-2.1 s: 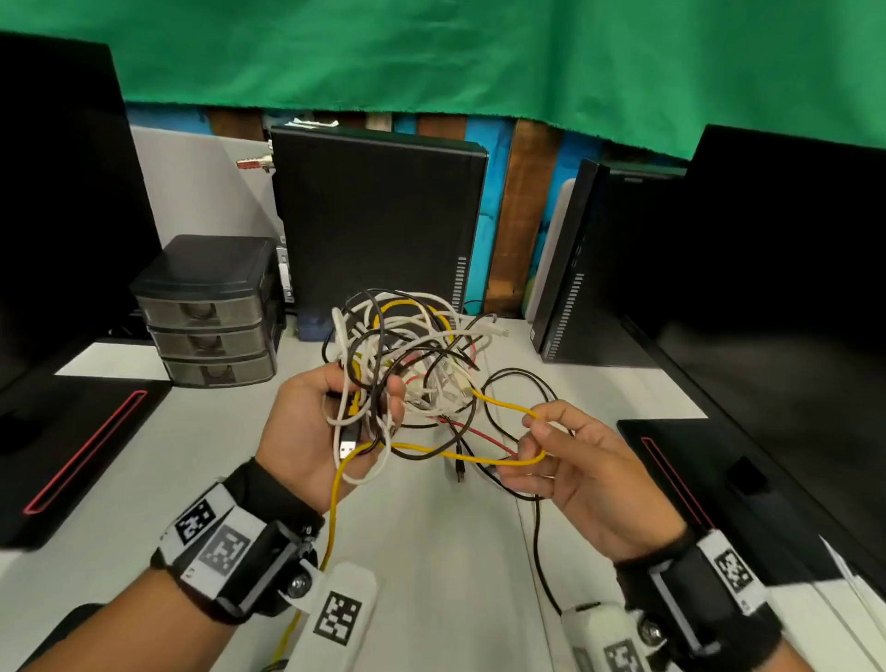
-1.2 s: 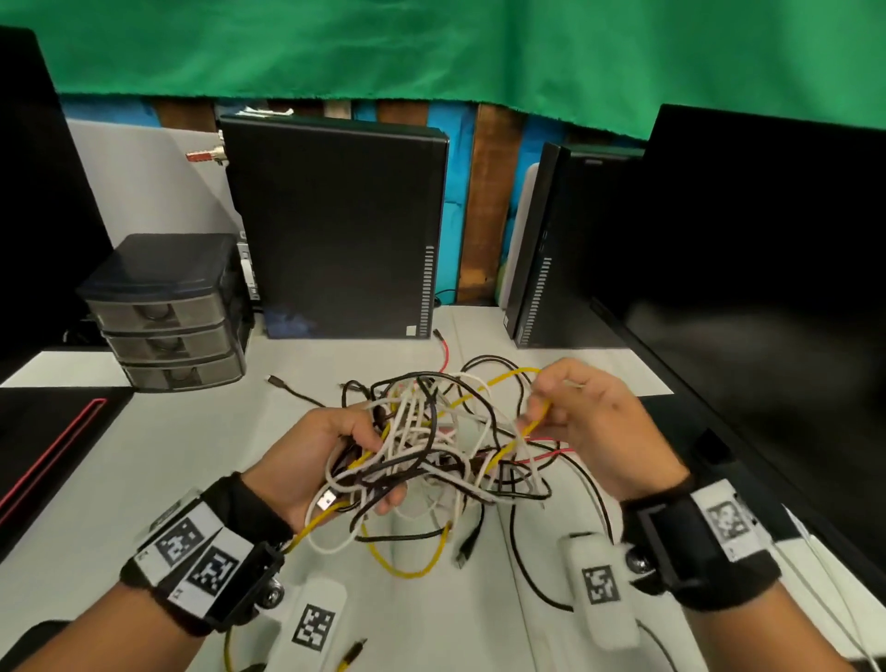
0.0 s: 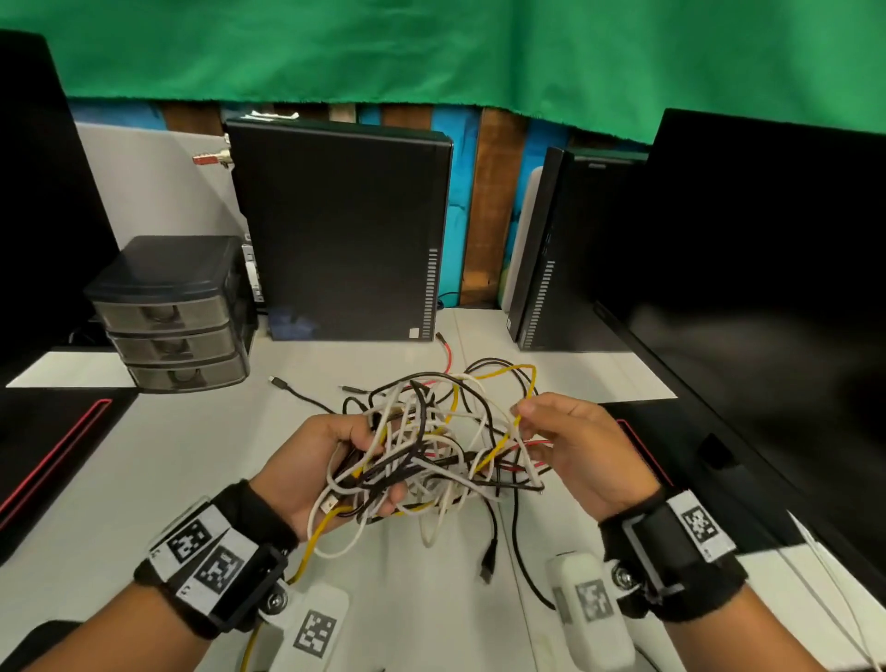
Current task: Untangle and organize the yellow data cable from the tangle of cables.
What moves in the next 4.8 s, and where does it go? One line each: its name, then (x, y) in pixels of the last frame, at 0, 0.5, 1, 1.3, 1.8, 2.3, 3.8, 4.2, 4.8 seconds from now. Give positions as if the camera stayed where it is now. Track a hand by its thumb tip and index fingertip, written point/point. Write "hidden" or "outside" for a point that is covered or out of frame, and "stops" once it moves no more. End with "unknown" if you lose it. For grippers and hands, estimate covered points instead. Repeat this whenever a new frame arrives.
tangle of white and black cables: (425, 446) (396, 414) (405, 418) (417, 437) (405, 424) (402, 420) (351, 450) (365, 447) (375, 469)
yellow data cable: (507, 432) (587, 392) (476, 411) (485, 435) (595, 382) (490, 402) (563, 452) (505, 452) (498, 424)
left hand: (381, 458)/(415, 447) (344, 428)/(394, 412) (355, 434)/(399, 411) (370, 442)/(411, 430) (361, 446)/(408, 421) (355, 430)/(399, 412) (333, 418)/(325, 434) (340, 427)/(344, 442) (356, 452)/(390, 448)
right hand: (521, 405)/(510, 413) (641, 369)/(631, 371) (497, 409)/(475, 433) (489, 413)/(476, 433) (617, 377)/(609, 388) (511, 411)/(495, 425) (664, 377)/(661, 372) (518, 412)/(508, 387) (471, 465)/(460, 470)

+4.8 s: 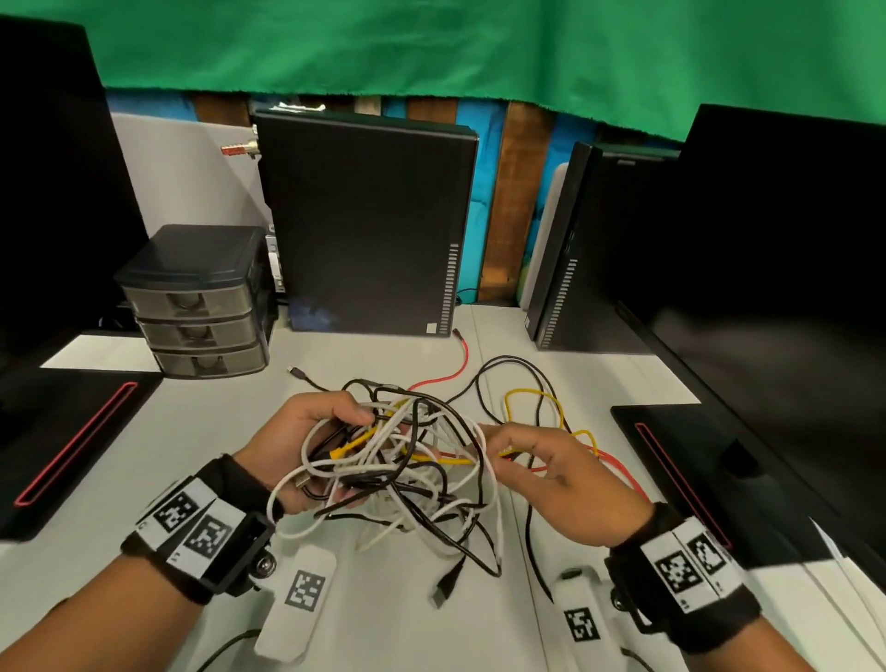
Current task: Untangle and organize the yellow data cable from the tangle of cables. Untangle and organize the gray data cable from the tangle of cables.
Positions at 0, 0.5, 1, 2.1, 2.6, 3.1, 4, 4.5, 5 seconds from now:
tangle of white and black cables: (395, 461) (389, 444) (373, 437) (339, 346) (360, 362) (353, 371) (295, 351) (267, 329) (296, 333)
yellow data cable: (519, 423) (542, 406) (555, 399) (556, 433) stops
dark gray data cable: hidden hidden hidden hidden (461, 390) (523, 314) (572, 390) (428, 446) (404, 384)
left hand: (377, 444)/(410, 442) (379, 405)/(396, 420) (345, 394)/(363, 413) (293, 297)/(344, 312) (314, 315)/(357, 338) (313, 330)/(347, 347) (249, 313)/(284, 330) (217, 284)/(254, 304) (241, 286)/(281, 301)
right hand: (488, 462)/(477, 466) (611, 374)/(605, 383) (646, 364)/(638, 372) (464, 443)/(452, 425) (481, 427)/(492, 405) (579, 337)/(563, 337) (718, 316)/(637, 369) (436, 522)/(434, 537) (412, 315)/(410, 330)

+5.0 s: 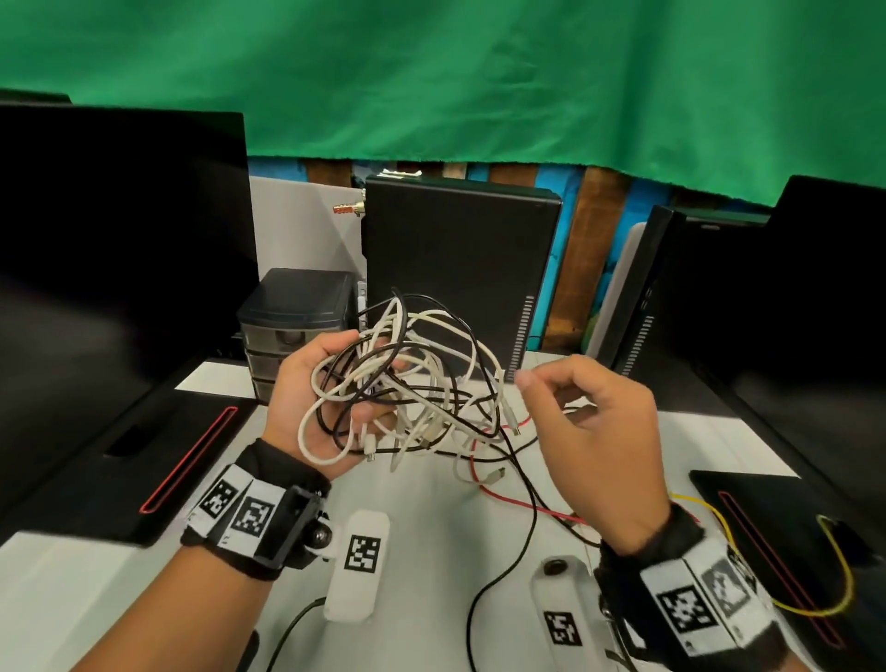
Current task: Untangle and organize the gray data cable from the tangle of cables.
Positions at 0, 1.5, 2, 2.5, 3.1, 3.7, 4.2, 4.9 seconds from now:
tangle of white and black cables: (408, 381) (435, 371) (450, 389) (459, 375) (468, 381) (416, 346) (342, 333) (360, 333)
dark gray data cable: (505, 436) (592, 380) (493, 410) (450, 389) (507, 426) (588, 330) (559, 306) (476, 396)
left hand: (364, 335)/(400, 352) (374, 331)/(416, 346) (404, 328)/(450, 347) (446, 342)/(477, 359) (479, 397)/(463, 355) (426, 361)/(404, 328) (350, 346)/(324, 318) (372, 346)/(348, 310)
right hand: (522, 373)/(521, 388) (655, 380)/(638, 389) (510, 397)/(498, 412) (426, 428)/(424, 425) (495, 436)/(511, 444) (681, 292)/(700, 277) (673, 249)/(673, 297) (511, 458)/(508, 429)

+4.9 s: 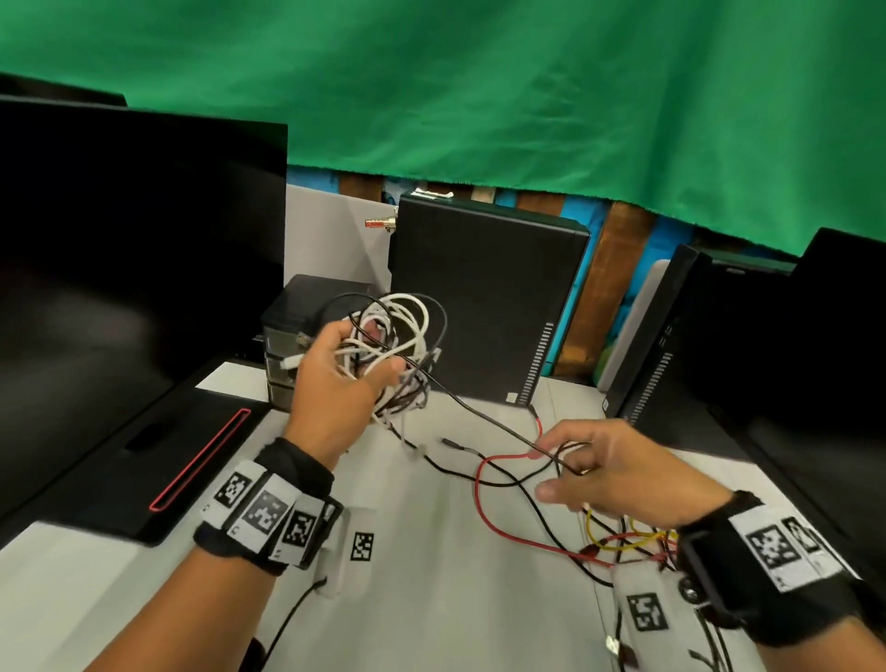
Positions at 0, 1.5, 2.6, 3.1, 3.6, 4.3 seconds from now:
tangle of white and black cables: (388, 349) (485, 432) (504, 438) (517, 419) (486, 412) (495, 439)
dark gray data cable: (498, 423) (559, 343) (600, 362) (625, 362) (563, 365) (560, 394)
left hand: (398, 363)/(377, 326) (458, 415)/(457, 403) (489, 426)/(484, 403) (494, 411)/(459, 343) (463, 398)/(448, 357) (489, 428)/(457, 388)
right hand: (531, 489)/(527, 458) (610, 324)/(609, 325) (658, 339)/(648, 338) (700, 339)/(693, 338) (606, 378)/(593, 382) (580, 391)/(590, 415)

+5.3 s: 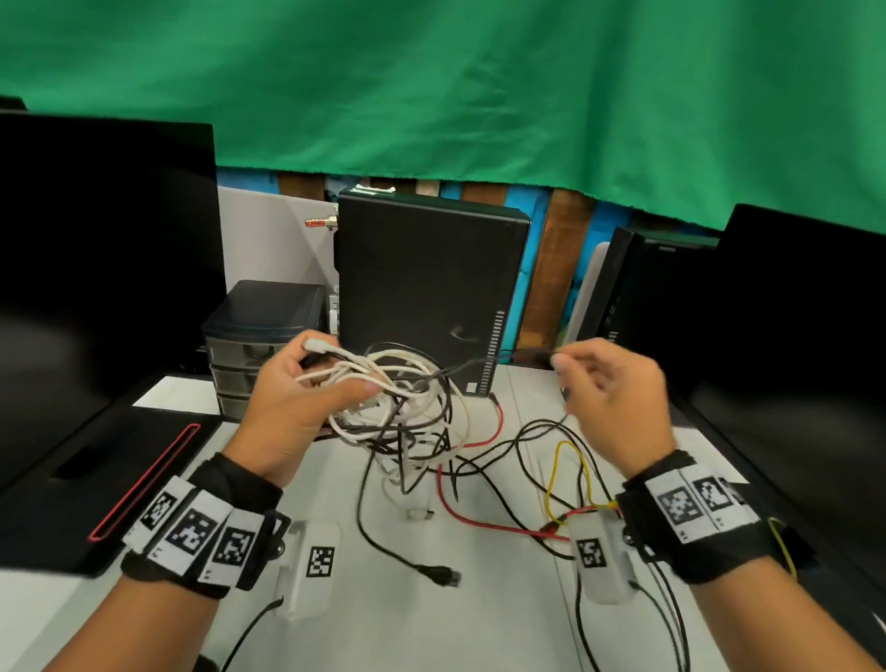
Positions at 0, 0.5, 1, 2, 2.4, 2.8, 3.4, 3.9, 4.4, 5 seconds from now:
tangle of white and black cables: (395, 406) (408, 415) (411, 415) (382, 407) (401, 415) (409, 419) (399, 409) (421, 434) (431, 429) (408, 425)
dark gray data cable: (491, 360) (487, 399) (508, 344) (436, 434) (461, 401) (468, 403) (426, 431) (458, 380) (495, 373) (477, 350)
left hand: (384, 397)/(349, 361) (402, 402)/(362, 363) (407, 392)/(375, 366) (336, 383)/(333, 345) (371, 422)/(373, 351) (398, 427)/(396, 357) (381, 385)/(377, 351) (396, 397)/(397, 370) (407, 402)/(411, 384) (383, 391)/(389, 380)
right hand: (559, 356)/(554, 353) (502, 437)/(492, 420) (551, 331)/(546, 336) (453, 449)/(438, 468) (477, 412)/(456, 420) (496, 392)/(480, 391) (431, 409)/(429, 420) (477, 387)/(478, 402) (508, 369)/(512, 377) (518, 339)/(515, 353)

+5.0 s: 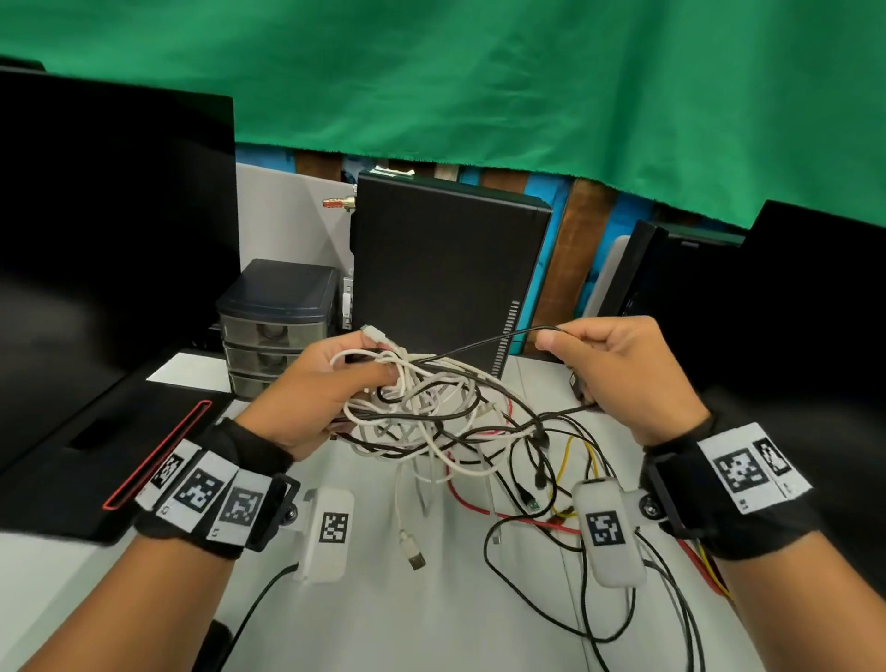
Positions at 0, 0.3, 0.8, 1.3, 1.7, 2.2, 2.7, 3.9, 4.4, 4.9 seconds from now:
tangle of white and black cables: (426, 409) (429, 408) (439, 408) (446, 411) (437, 408) (357, 394) (410, 420) (416, 429) (425, 432) (378, 405)
dark gray data cable: (498, 337) (509, 340) (543, 336) (552, 353) (556, 324) (572, 326) (446, 414) (454, 431) (449, 411) (534, 393)
left hand: (402, 374)/(408, 363) (405, 369)/(414, 364) (420, 388)/(420, 352) (420, 391)/(421, 357) (414, 365)/(419, 340) (336, 346)/(336, 350) (404, 371)/(402, 372) (401, 369)/(395, 385) (409, 371)/(417, 378) (347, 351)/(340, 364)
right hand: (541, 328)/(536, 341) (554, 335)/(547, 340) (599, 323)/(588, 344) (599, 327)/(596, 357) (611, 326)/(567, 389) (709, 290)/(681, 327) (449, 412)/(452, 404) (463, 442)/(485, 443) (460, 413)/(461, 422) (589, 394)/(578, 402)

